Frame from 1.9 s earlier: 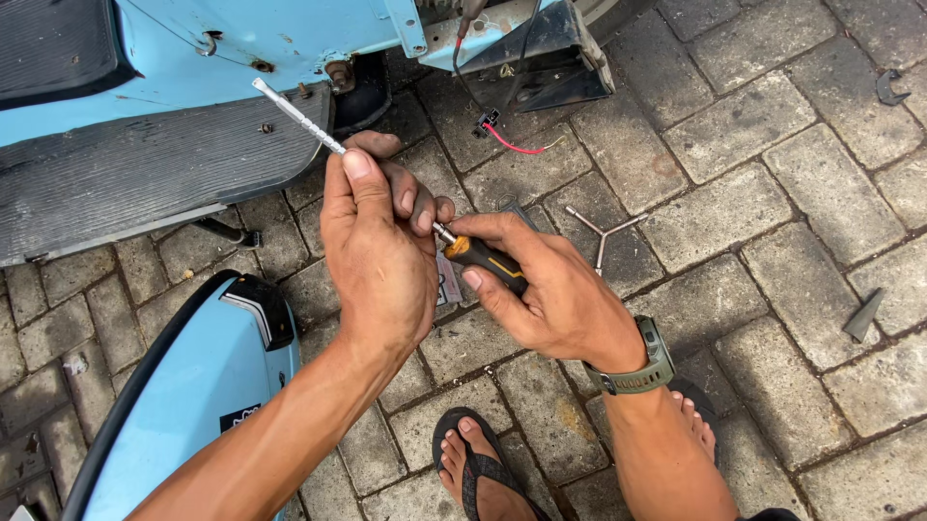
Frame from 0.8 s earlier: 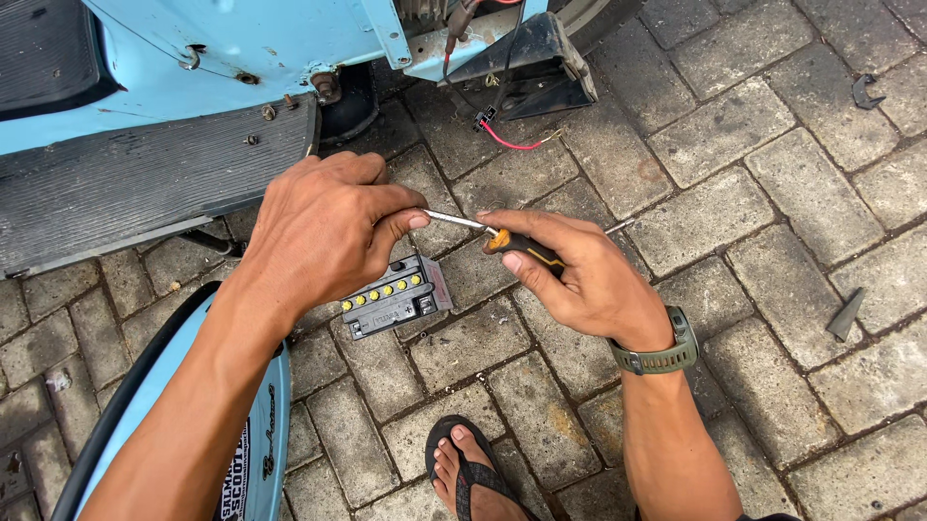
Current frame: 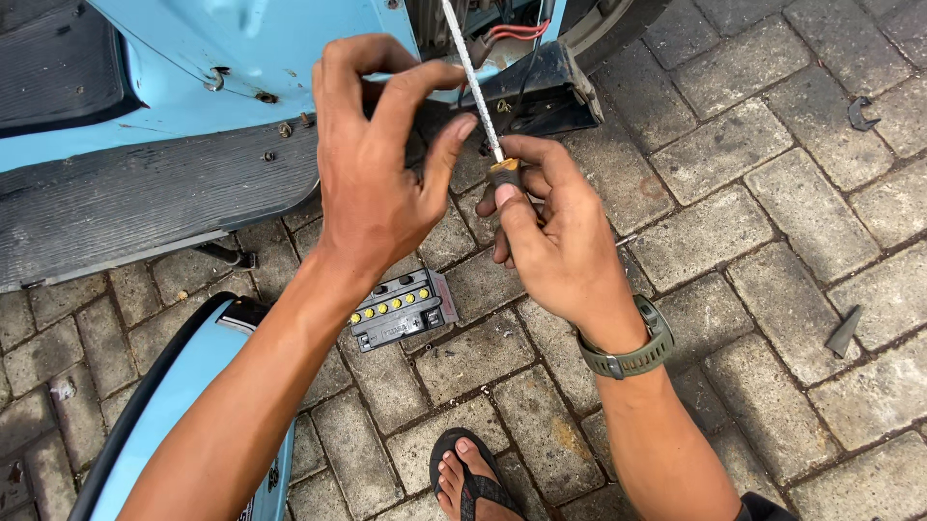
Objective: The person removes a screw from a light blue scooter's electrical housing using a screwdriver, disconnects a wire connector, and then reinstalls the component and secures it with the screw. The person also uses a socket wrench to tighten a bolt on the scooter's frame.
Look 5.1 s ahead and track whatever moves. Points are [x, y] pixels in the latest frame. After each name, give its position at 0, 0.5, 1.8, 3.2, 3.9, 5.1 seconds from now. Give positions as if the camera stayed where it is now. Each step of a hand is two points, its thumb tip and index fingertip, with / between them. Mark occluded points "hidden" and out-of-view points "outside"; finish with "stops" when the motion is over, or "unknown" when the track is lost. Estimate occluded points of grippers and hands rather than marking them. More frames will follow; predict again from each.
black and orange screwdriver: [503, 166] [479, 118] [479, 93] [482, 86] [493, 76] [439, 129]
red wire harness with sleeved connector: [495, 33] [495, 33] [495, 33] [495, 33] [495, 33] [511, 53]
left hand: [466, 111]/[453, 71] [474, 49]/[459, 110] [431, 40]/[461, 96] outside outside [485, 89]/[465, 72]
right hand: [504, 190]/[501, 150] [478, 146]/[473, 104] [475, 142]/[504, 88] [479, 133]/[500, 83] [496, 115]/[501, 74] [602, 98]/[607, 101]

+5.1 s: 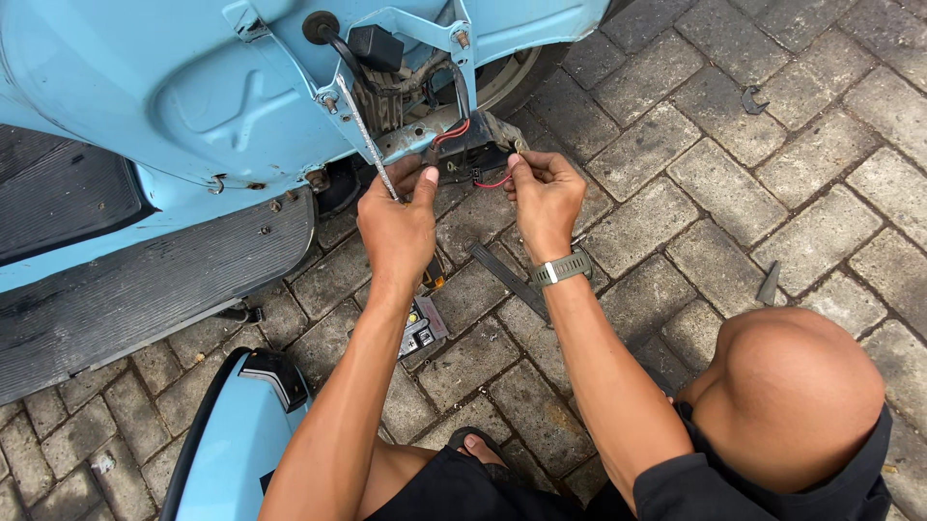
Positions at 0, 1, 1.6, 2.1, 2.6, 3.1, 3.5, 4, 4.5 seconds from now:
black fuse holder with red wire: [475, 177] [497, 189] [490, 168] [503, 180] [491, 167] [491, 167] [496, 151] [487, 117] [490, 118]
red wire harness with sleeved connector: [442, 137] [440, 134] [437, 129] [437, 128] [436, 126] [436, 127] [433, 123] [433, 107] [434, 107]
right hand: [516, 155]/[521, 155] [517, 145]/[510, 141] [511, 122]/[502, 124] [519, 126]/[507, 130] [511, 123]/[505, 126] [510, 120]/[512, 132] [504, 90]/[502, 90] [486, 37]/[483, 50] [488, 38]/[486, 47]

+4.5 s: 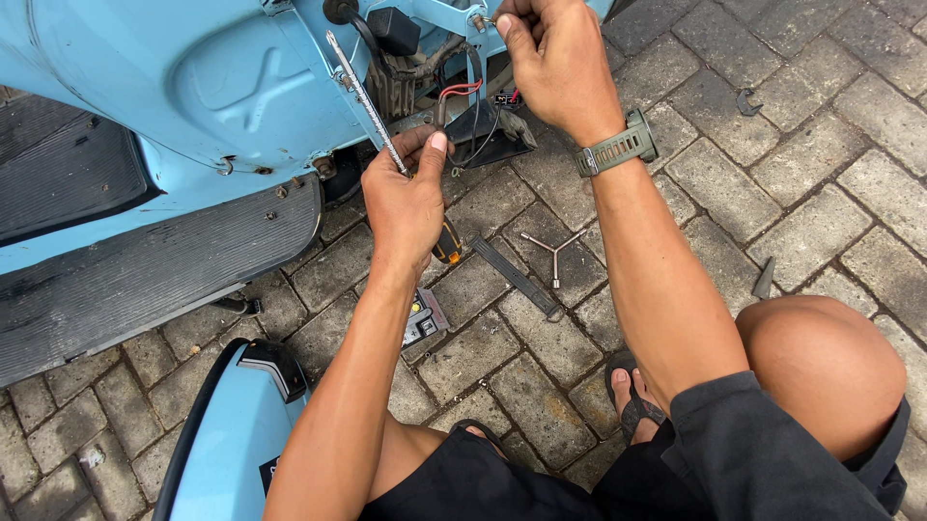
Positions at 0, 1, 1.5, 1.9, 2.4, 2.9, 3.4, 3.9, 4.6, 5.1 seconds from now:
black and orange screwdriver: [407, 174] [408, 176] [414, 183] [411, 190] [417, 190] [424, 190] [434, 184] [422, 218] [389, 198] [368, 201]
black fuse holder with red wire: [505, 100] [511, 103] [513, 114] [506, 143] [503, 181] [486, 185] [477, 197] [452, 211] [416, 233] [403, 230]
red wire harness with sleeved connector: [450, 90] [452, 92] [459, 110] [460, 122] [462, 121] [476, 116] [478, 118] [510, 80] [480, 100] [499, 52]
black wire with brass ring terminal: [455, 171] [455, 171] hidden hidden hidden hidden [455, 152] [463, 163] [475, 181] [492, 189]
left hand: [439, 139]/[442, 135] [441, 138]/[444, 136] [452, 156]/[455, 149] [449, 166]/[448, 158] [453, 157]/[458, 147] [460, 158]/[465, 155] [459, 165]/[466, 175] [460, 202]/[455, 199] [427, 173]/[429, 175] [407, 174]/[407, 174]
right hand: [506, 22]/[504, 30] [514, 22]/[515, 33] [512, 39]/[508, 46] [511, 89]/[506, 81] [479, 148]/[480, 150] [466, 127]/[468, 142] [464, 124]/[462, 136] [493, 92]/[504, 114] [499, 113]/[487, 78] [497, 51]/[492, 62]

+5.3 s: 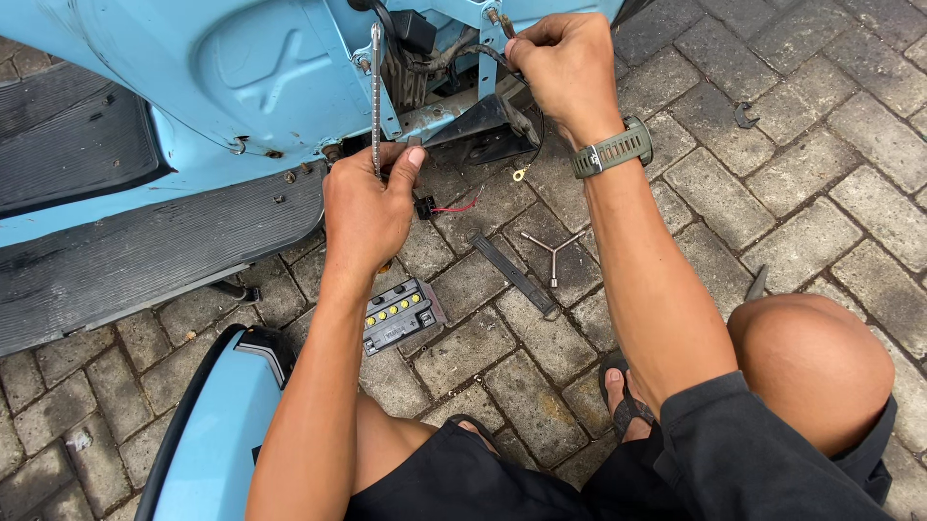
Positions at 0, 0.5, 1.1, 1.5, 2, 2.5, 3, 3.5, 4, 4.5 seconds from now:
black and orange screwdriver: [377, 177] [376, 176] [377, 177] [383, 176] [382, 176] [386, 177] [393, 170] [411, 154] stops
black fuse holder with red wire: [424, 208] [419, 211] [416, 213] [421, 210] [420, 209] [421, 204] [432, 185] [448, 160] [454, 161] [477, 182]
red wire harness with sleeved connector: [511, 41] [513, 45] [506, 41] [511, 34] [511, 33] [516, 33] [495, 75] [489, 91] [492, 94] [491, 99]
black wire with brass ring terminal: [519, 175] [504, 177] [521, 173] [518, 167] [527, 164] [519, 164] [497, 163] [489, 164] [483, 162] hidden
left hand: [418, 153]/[415, 155] [416, 152]/[415, 153] [417, 153]/[416, 151] [422, 153]/[419, 152] [421, 153]/[419, 154] [424, 153]/[422, 151] [429, 144]/[433, 131] [445, 131]/[451, 118] [450, 128]/[455, 117] [446, 121]/[453, 120]
right hand: [511, 46]/[506, 54] [510, 45]/[509, 55] [506, 42]/[507, 52] [512, 39]/[499, 28] [516, 38]/[508, 43] [522, 27]/[530, 30] [494, 75]/[497, 68] [490, 102]/[488, 95] [485, 105]/[488, 99] [483, 112]/[485, 101]

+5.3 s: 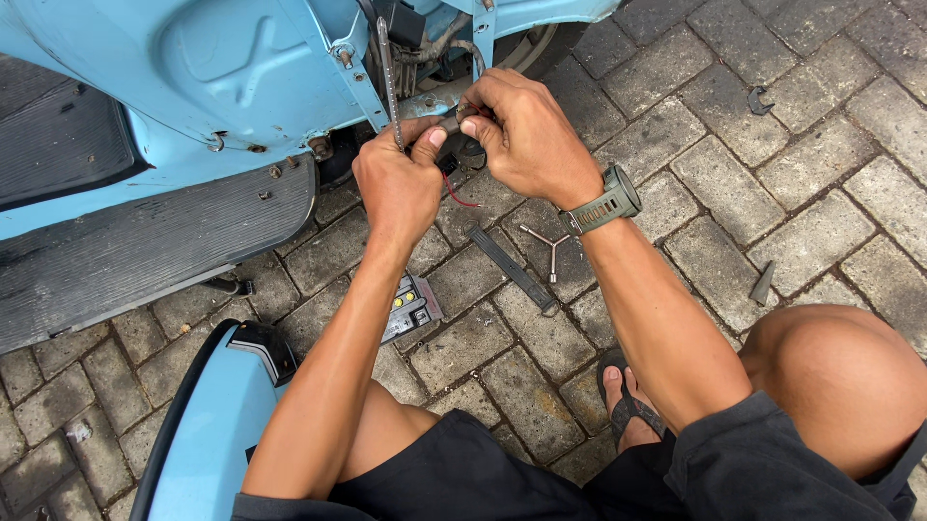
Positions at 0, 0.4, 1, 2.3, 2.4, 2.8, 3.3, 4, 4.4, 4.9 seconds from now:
black and orange screwdriver: [401, 151] [403, 155] [405, 156] [412, 160] [408, 162] [408, 166] [405, 167] [440, 199] [452, 188] [451, 188]
black fuse holder with red wire: [448, 165] [472, 147] [445, 161] [431, 200] [430, 203] [431, 203] [433, 202] [468, 168] stops
red wire harness with sleeved connector: [466, 116] [470, 108] [472, 118] [461, 135] [457, 135] [457, 138] [454, 136] [478, 119] stops
left hand: [435, 134]/[441, 118] [441, 140]/[444, 128] [439, 141]/[446, 128] [440, 148]/[446, 143] [436, 149]/[443, 141] [435, 155]/[437, 153] [439, 155]/[440, 149] [424, 160]/[445, 172] [454, 159]/[448, 142] [443, 144]/[448, 153]
right hand: [474, 124]/[475, 119] [480, 106]/[475, 103] [476, 117]/[480, 118] [467, 133]/[468, 135] [463, 133]/[465, 136] [481, 132]/[468, 135] [471, 137]/[467, 137] [456, 214]/[457, 198] [453, 222]/[463, 188] [450, 213]/[461, 187]

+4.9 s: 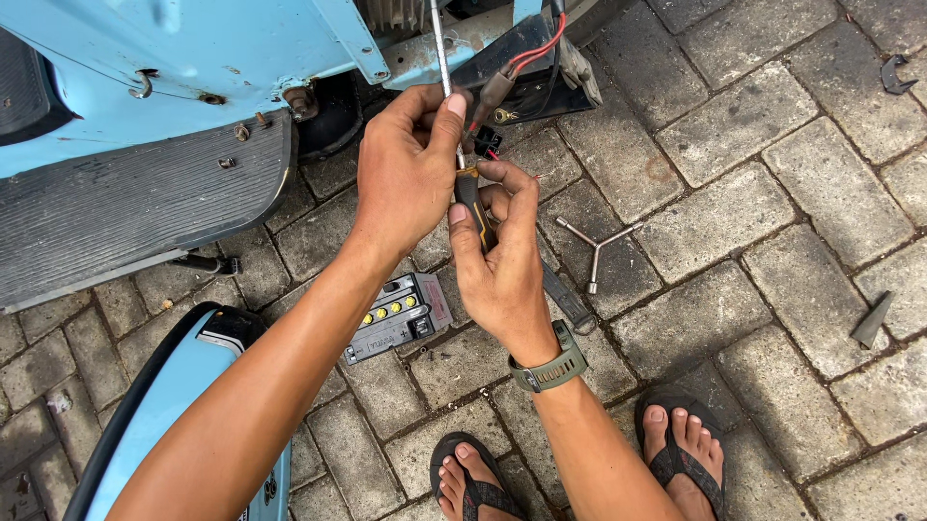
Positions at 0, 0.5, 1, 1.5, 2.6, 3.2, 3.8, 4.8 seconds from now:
black and orange screwdriver: [465, 171] [477, 264] [463, 273] [431, 202] [421, 133] [427, 130] [426, 130] [419, 125]
left hand: [458, 101]/[466, 115] [457, 212]/[463, 213] [446, 215]/[449, 215] [408, 104]/[446, 117] [381, 49]/[418, 100] [386, 51]/[425, 97] [391, 61]/[421, 101] [385, 20]/[440, 47]
right hand: [461, 211]/[481, 171] [481, 292]/[478, 250] [463, 297]/[460, 258] [435, 228]/[422, 178] [416, 160]/[409, 111] [414, 158]/[404, 110] [410, 161]/[411, 107] [405, 176]/[428, 93]

